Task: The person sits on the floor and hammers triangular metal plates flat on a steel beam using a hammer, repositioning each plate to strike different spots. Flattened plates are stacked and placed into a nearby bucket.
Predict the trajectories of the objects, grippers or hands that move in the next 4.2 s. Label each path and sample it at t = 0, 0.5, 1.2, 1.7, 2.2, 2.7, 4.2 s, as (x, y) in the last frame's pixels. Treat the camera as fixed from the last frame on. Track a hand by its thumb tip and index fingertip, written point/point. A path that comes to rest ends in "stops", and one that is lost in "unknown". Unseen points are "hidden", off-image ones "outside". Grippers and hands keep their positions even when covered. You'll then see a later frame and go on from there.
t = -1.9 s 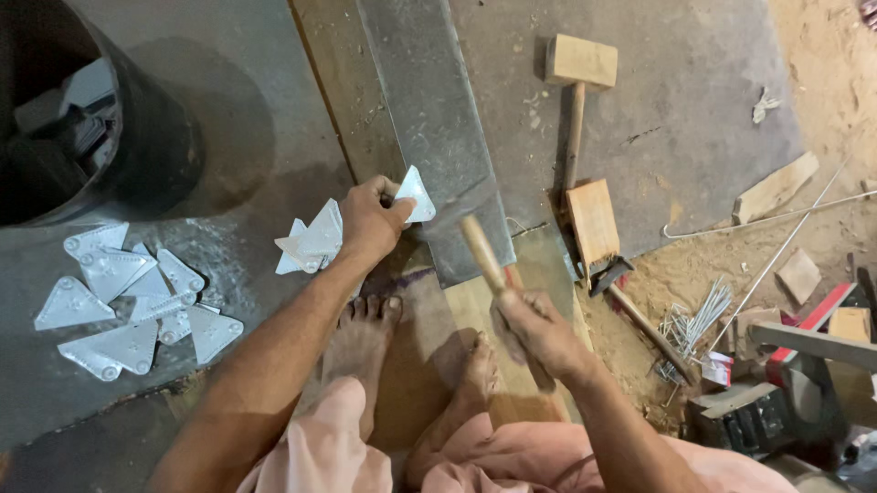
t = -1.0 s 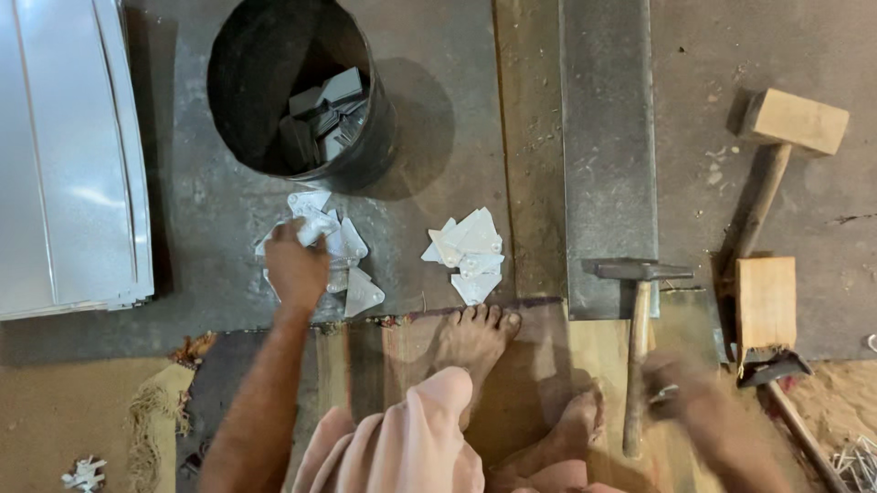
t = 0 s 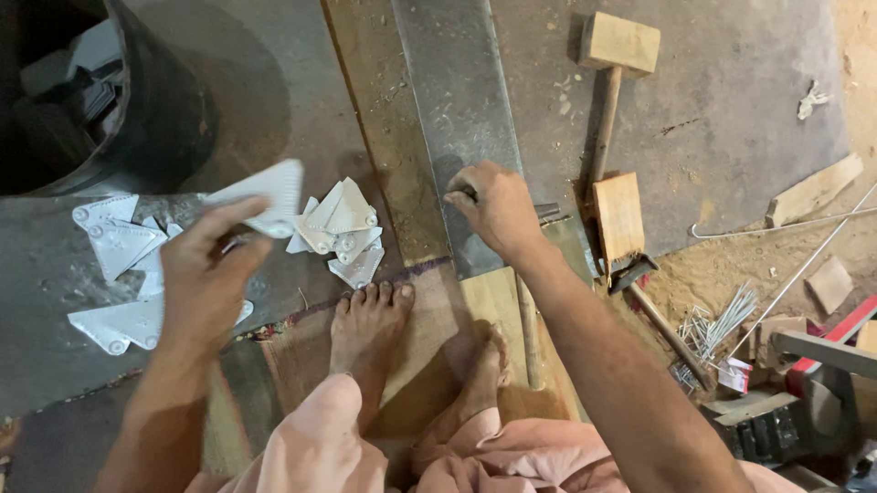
steel hammer with wooden handle: (526, 301) (526, 301) (534, 246) (520, 253) (534, 239) (524, 283) (531, 279)
triangular metal plate: (266, 196) (422, 170) (434, 176) (435, 176) (436, 177) (350, 204) (354, 202)
triangular metal plate: (138, 322) (138, 322) (138, 322) (138, 322) (138, 322) (138, 322) (253, 243)
left hand: (265, 250)/(263, 220) (414, 183)/(409, 178) (429, 179)/(423, 182) (427, 180)/(417, 184) (430, 180)/(418, 185) (348, 214)/(332, 200) (277, 242)/(260, 210)
right hand: (448, 196)/(454, 187) (541, 253)/(542, 242) (534, 285)/(546, 290) (517, 283)/(533, 280) (534, 275)/(545, 281) (526, 299)/(524, 324) (462, 183)/(462, 175)

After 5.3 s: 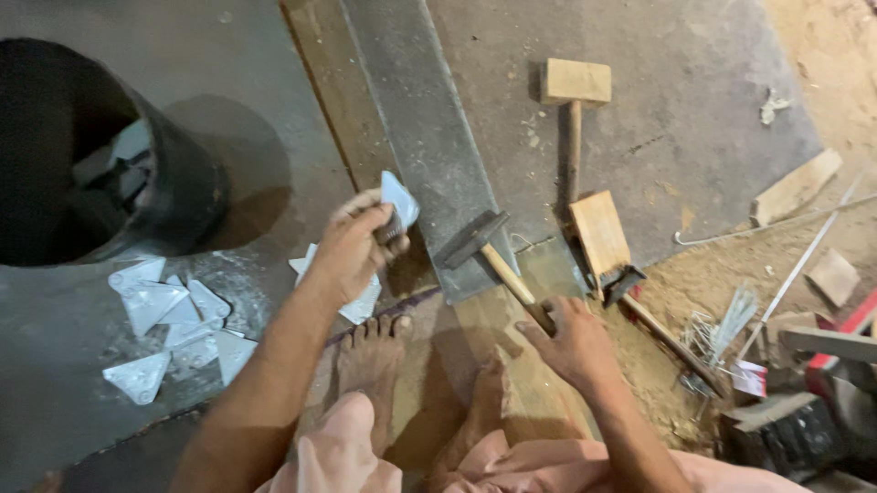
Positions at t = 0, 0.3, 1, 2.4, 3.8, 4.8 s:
steel hammer with wooden handle: (510, 278) (518, 286) (496, 273) (487, 267) (500, 307) (500, 307)
triangular metal plate: (396, 203) (408, 211) (416, 220) (417, 219) (341, 275) hidden
triangular metal plate: (138, 377) (138, 377) (138, 377) (138, 377) (140, 345) (378, 203)
left hand: (388, 213)/(403, 201) (406, 213)/(402, 215) (412, 222)/(405, 225) (413, 220)/(404, 221) (161, 347)/(113, 334) (371, 211)/(373, 207)
right hand: (528, 324)/(546, 310) (532, 319)/(552, 321) (507, 307)/(524, 302) (501, 303)/(520, 296) (580, 289)/(573, 273) (433, 228)/(434, 218)

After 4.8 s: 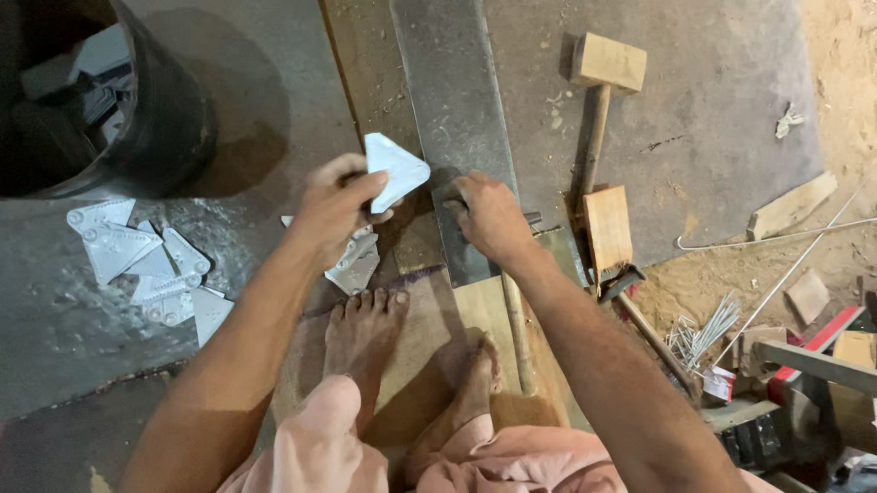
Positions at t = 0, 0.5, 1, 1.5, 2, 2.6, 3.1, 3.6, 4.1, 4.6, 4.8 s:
steel hammer with wooden handle: (514, 301) (510, 287) (515, 261) (495, 254) (528, 278) (521, 320) (521, 320) (521, 320) (524, 301) (519, 276) (507, 275)
triangular metal plate: (393, 170) (427, 191) (432, 189) (431, 186) (432, 187) (336, 226) (336, 226) (336, 226) hidden hidden hidden
triangular metal plate: (118, 249) (118, 249) (118, 249) (118, 249) (118, 249) (119, 245) (75, 267) (272, 217) (430, 186) (433, 193) (433, 193)
left hand: (384, 177)/(385, 172) (423, 193)/(418, 193) (425, 193)/(418, 193) (427, 192)/(415, 193) (428, 187)/(419, 187) (134, 259)/(71, 241) (75, 284)/(65, 282) (255, 257)/(260, 219) (423, 193)/(420, 191) (427, 200)/(423, 199) (428, 202)/(422, 205)
right hand: (447, 204)/(448, 193) (499, 322)/(530, 309) (519, 295)/(531, 294) (505, 292)/(521, 289) (501, 284)/(512, 281) (562, 284)/(555, 270) (494, 237)/(487, 230) (468, 212)/(471, 205) (515, 325)/(536, 331) (524, 307)/(533, 306) (508, 301)/(520, 296)

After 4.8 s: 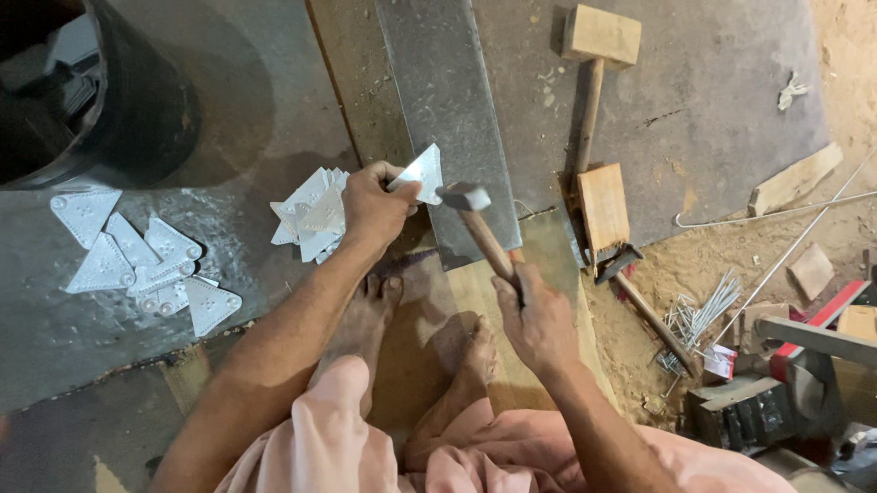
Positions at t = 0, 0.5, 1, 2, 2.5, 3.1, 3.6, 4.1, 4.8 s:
steel hammer with wooden handle: (495, 255) (491, 247) (511, 234) (497, 286) (497, 286) (497, 286) (510, 271) (510, 269) (527, 262)
triangular metal plate: (421, 175) (423, 176) (422, 176) (286, 193) stops
triangular metal plate: (130, 241) (130, 241) (130, 241) (108, 262) (152, 280) (254, 236) (435, 139) (447, 132) (418, 180)
left hand: (417, 184)/(411, 188) (416, 186)/(410, 188) (414, 187)/(408, 188) (136, 277)/(72, 258) (131, 275)/(152, 254) (220, 218)/(252, 200) (404, 158)/(417, 128) (415, 145)/(448, 133) (416, 185)/(416, 185)
right hand: (499, 282)/(512, 277) (497, 278)/(508, 262) (519, 270)/(533, 284) (555, 254)/(548, 249) (466, 202)/(464, 192) (500, 211)/(508, 204) (500, 312)/(517, 301) (497, 313)/(518, 305) (533, 301)/(545, 312)

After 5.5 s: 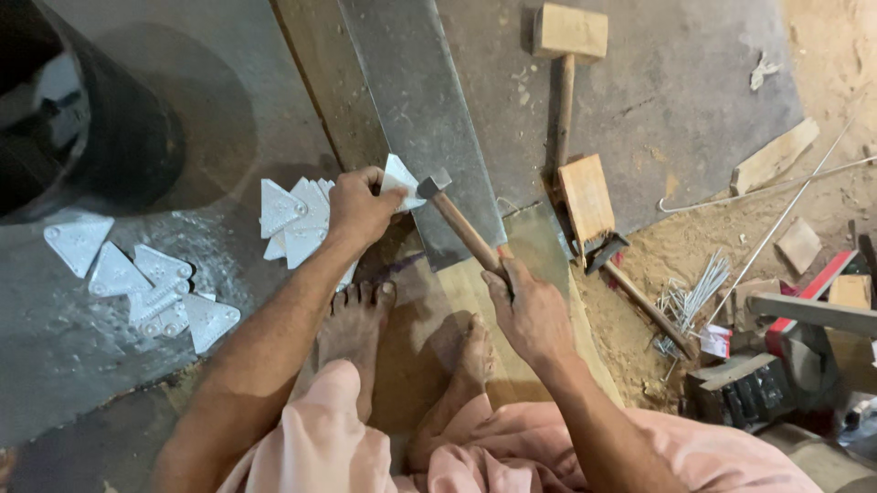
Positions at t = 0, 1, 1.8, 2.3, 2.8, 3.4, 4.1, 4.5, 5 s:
steel hammer with wooden handle: (473, 241) (490, 251) (484, 267) (484, 267) (484, 267) (484, 267) (497, 245) (462, 234) (462, 246)
triangular metal plate: (401, 183) (403, 190) (300, 240) stops
triangular metal plate: (78, 242) (78, 242) (77, 237) (71, 263) (202, 316) (347, 193) (399, 179) stops
left hand: (403, 189)/(397, 190) (397, 189)/(392, 191) (95, 247)/(41, 231) (262, 269)/(243, 240) (251, 302)/(261, 272) (335, 208)/(340, 174) (394, 179)/(392, 178) stops
right hand: (489, 280)/(504, 267) (496, 278)/(499, 296) (540, 268)/(531, 283) (464, 303)/(453, 300) (435, 192)/(428, 180) (502, 216)/(504, 203) (513, 281)/(523, 280) (485, 274)/(503, 269) (484, 278)/(488, 291)

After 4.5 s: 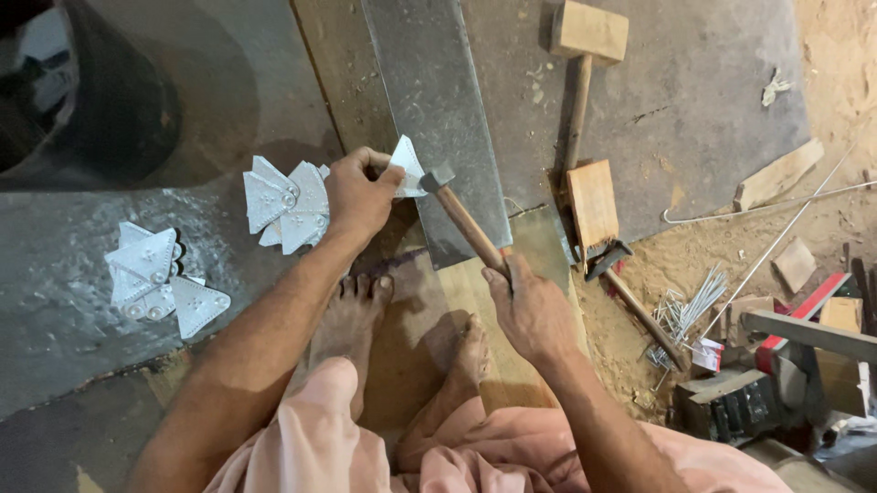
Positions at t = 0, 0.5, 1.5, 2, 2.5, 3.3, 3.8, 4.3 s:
steel hammer with wooden handle: (474, 237) (472, 249) (503, 236) (483, 230) (511, 279) stops
triangular metal plate: (406, 168) (407, 169) (313, 183) (407, 172) (278, 206) stops
triangular metal plate: (147, 256) (147, 256) (147, 256) (147, 256) (129, 266) (284, 164) (365, 171) (476, 245)
left hand: (399, 170)/(392, 171) (400, 169)/(392, 170) (310, 190)/(302, 190) (397, 178)/(387, 176) (164, 277)/(124, 238) (240, 170)/(319, 187) (357, 192)/(363, 189) (434, 272)/(436, 231)
right hand: (490, 277)/(507, 272) (488, 281)/(490, 294) (506, 276)/(524, 274) (496, 268)/(506, 267) (568, 266)/(562, 249) (448, 193)/(451, 183) (431, 179)/(443, 176) (457, 230)/(456, 216)

